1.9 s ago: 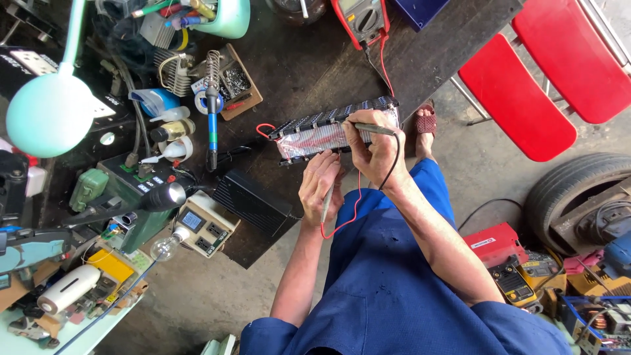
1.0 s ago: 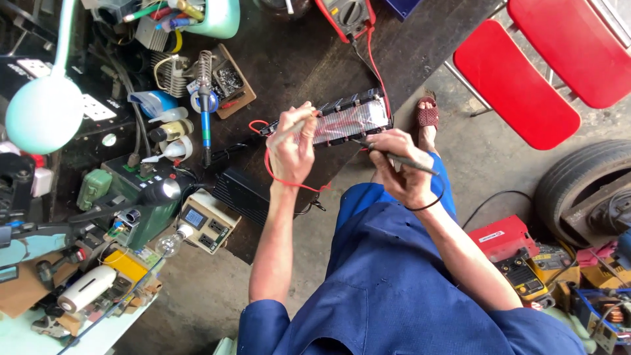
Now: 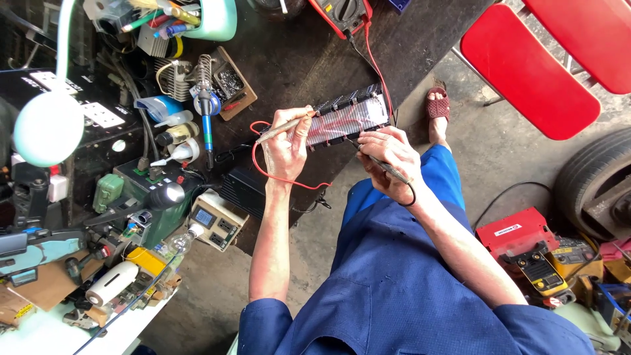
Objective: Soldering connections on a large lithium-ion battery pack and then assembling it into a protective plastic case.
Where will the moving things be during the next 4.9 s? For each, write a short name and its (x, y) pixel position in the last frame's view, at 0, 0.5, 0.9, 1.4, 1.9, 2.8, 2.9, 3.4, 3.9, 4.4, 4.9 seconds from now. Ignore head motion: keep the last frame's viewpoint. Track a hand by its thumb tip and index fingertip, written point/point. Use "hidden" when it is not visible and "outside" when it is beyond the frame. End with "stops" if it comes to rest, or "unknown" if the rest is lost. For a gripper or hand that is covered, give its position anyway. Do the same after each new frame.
red-lead multimeter probe: (284, 126) (283, 126) (284, 122) (282, 123) (295, 159) (340, 189) stops
black multimeter probe: (385, 166) (384, 165) (384, 165) (385, 164) (400, 151) (391, 108) (390, 109) (385, 110) (384, 109) stops
left hand: (308, 115)/(307, 112) (308, 117)/(307, 114) (309, 115)/(309, 113) (309, 114)/(309, 114) (316, 141)/(317, 133) (350, 159)/(351, 152) stops
right hand: (357, 155)/(360, 150) (357, 152)/(360, 148) (357, 153)/(359, 150) (356, 152)/(358, 151) (368, 146)/(369, 142) (362, 103)/(362, 101) (360, 102)/(360, 100) (353, 104)/(354, 101) stops

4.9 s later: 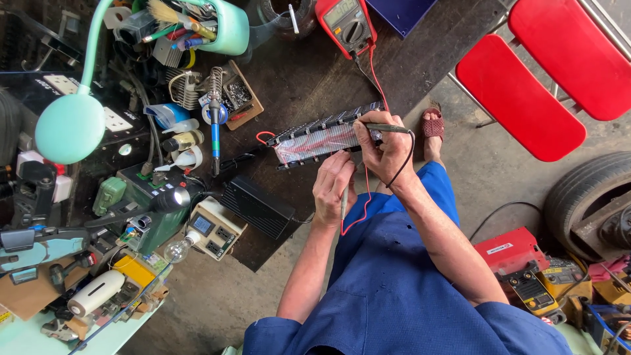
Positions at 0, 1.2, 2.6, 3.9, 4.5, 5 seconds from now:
red-lead multimeter probe: (344, 199) (311, 134) (309, 131) (315, 153) (349, 193) (351, 194)
black multimeter probe: (385, 127) (413, 167) (413, 170) (424, 160) (418, 127) (419, 126)
left hand: (353, 168)/(355, 163) (335, 126)/(333, 122) (335, 125)/(334, 122) (338, 137)/(338, 133) (369, 169)/(367, 162) (370, 167)/(369, 161)
right hand: (358, 123)/(361, 119) (382, 160)/(386, 154) (383, 159)/(386, 156) (390, 157)/(393, 152) (387, 120)/(386, 119) (387, 119)/(387, 118)

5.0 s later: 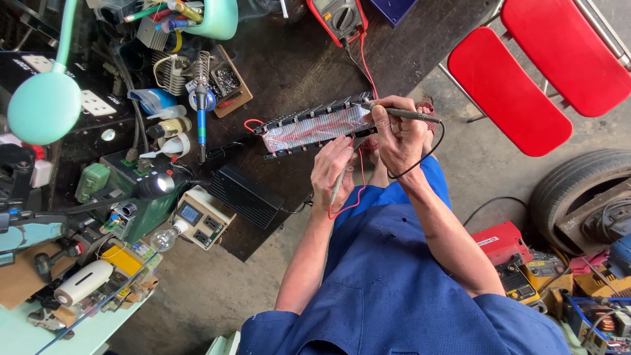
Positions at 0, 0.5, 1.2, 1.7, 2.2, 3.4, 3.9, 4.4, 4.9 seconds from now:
red-lead multimeter probe: (338, 181) (338, 186) (338, 185) (338, 185) (338, 184) (311, 126) (316, 117) stops
black multimeter probe: (406, 113) (399, 115) (396, 115) (397, 114) (400, 116) (428, 149) (421, 155) stops
left hand: (357, 155)/(356, 148) (356, 153)/(354, 149) (354, 153)/(355, 148) (355, 153)/(356, 148) (357, 152)/(355, 147) (337, 112)/(335, 106) (342, 107)/(340, 103) stops
right hand: (375, 106)/(375, 105) (367, 105)/(368, 105) (367, 106)/(366, 105) (367, 106)/(367, 106) (368, 107)/(367, 106) (394, 142)/(395, 137) stops

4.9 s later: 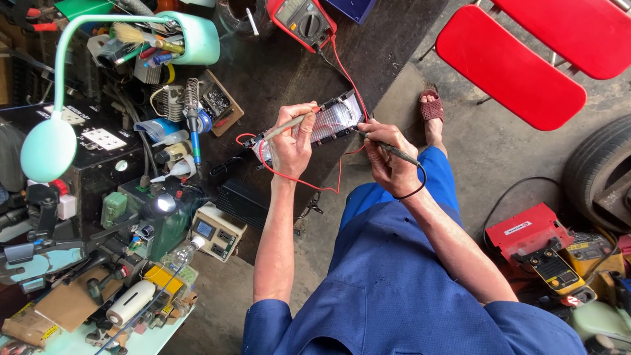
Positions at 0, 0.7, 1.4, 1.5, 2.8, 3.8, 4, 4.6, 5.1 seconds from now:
red-lead multimeter probe: (289, 124) (287, 120) (287, 123) (286, 122) (334, 177) (331, 174) (332, 175) (332, 177) (327, 183)
black multimeter probe: (394, 151) (392, 151) (391, 151) (391, 150) (399, 115) (378, 111) (383, 106) (384, 105) (370, 120)
left hand: (312, 112)/(311, 110) (312, 110)/(313, 110) (314, 111)/(313, 110) (314, 110)/(313, 110) (357, 150)/(352, 143) stops
right hand: (364, 139)/(366, 137) (363, 141)/(365, 138) (364, 139)/(365, 137) (364, 138)/(366, 137) (371, 110)/(371, 107) (356, 108)/(358, 104) (359, 106)/(360, 103) (362, 103)/(363, 100) (356, 114)/(354, 108)

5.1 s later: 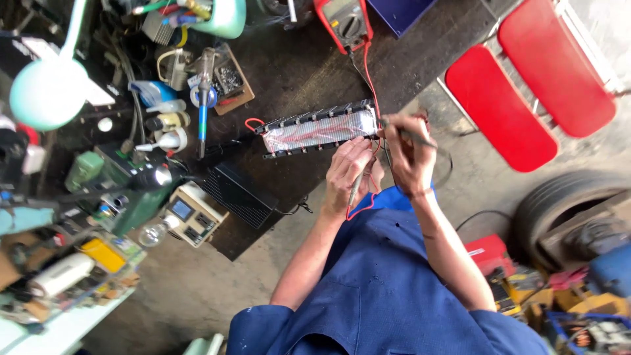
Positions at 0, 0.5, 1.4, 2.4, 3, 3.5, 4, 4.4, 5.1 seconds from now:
red-lead multimeter probe: (355, 187) (427, 184) (425, 173) (442, 81) (389, 63) stops
black multimeter probe: (412, 135) (461, 180) (416, 173) (443, 89) (398, 56) (389, 66) stops
short red wire lead: (252, 121) (252, 121) (252, 121) (252, 121) (255, 121) (236, 121) (227, 124) (240, 115) (242, 117)
left hand: (376, 157)/(375, 152) (417, 197)/(429, 181) (245, 153)/(238, 145) (263, 135)/(273, 132) (253, 120)/(260, 127) (234, 130)/(244, 136) (243, 126)/(250, 130) (232, 126)/(242, 123) (215, 132)/(206, 125)
right hand: (386, 125)/(386, 119) (455, 179)/(451, 175) (409, 182)/(412, 173) (439, 107)/(440, 73) (391, 94)/(374, 70) (235, 155)/(222, 155) (226, 139)/(232, 133) (222, 143)/(219, 138) (242, 131)/(239, 123)

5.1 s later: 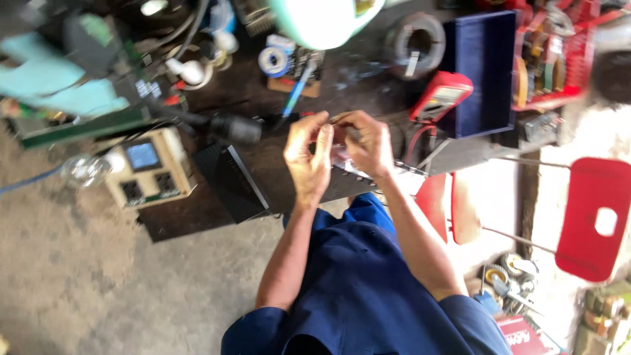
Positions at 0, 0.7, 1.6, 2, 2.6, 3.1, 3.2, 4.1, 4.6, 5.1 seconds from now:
roll of black electrical tape: hidden hidden hidden hidden hidden (354, 118) (352, 117) (353, 119) (359, 122) (362, 131)
left hand: (328, 126)/(324, 114) (349, 126)/(351, 127) (354, 114)/(351, 107) (361, 112)/(359, 105) (357, 121)/(354, 111) (357, 140)/(351, 122) (352, 141)/(351, 127) (362, 138)/(358, 134) (361, 141)/(361, 136) (362, 148)/(362, 143)
right hand: (334, 135)/(337, 127) (530, 131)/(526, 128) outside unknown

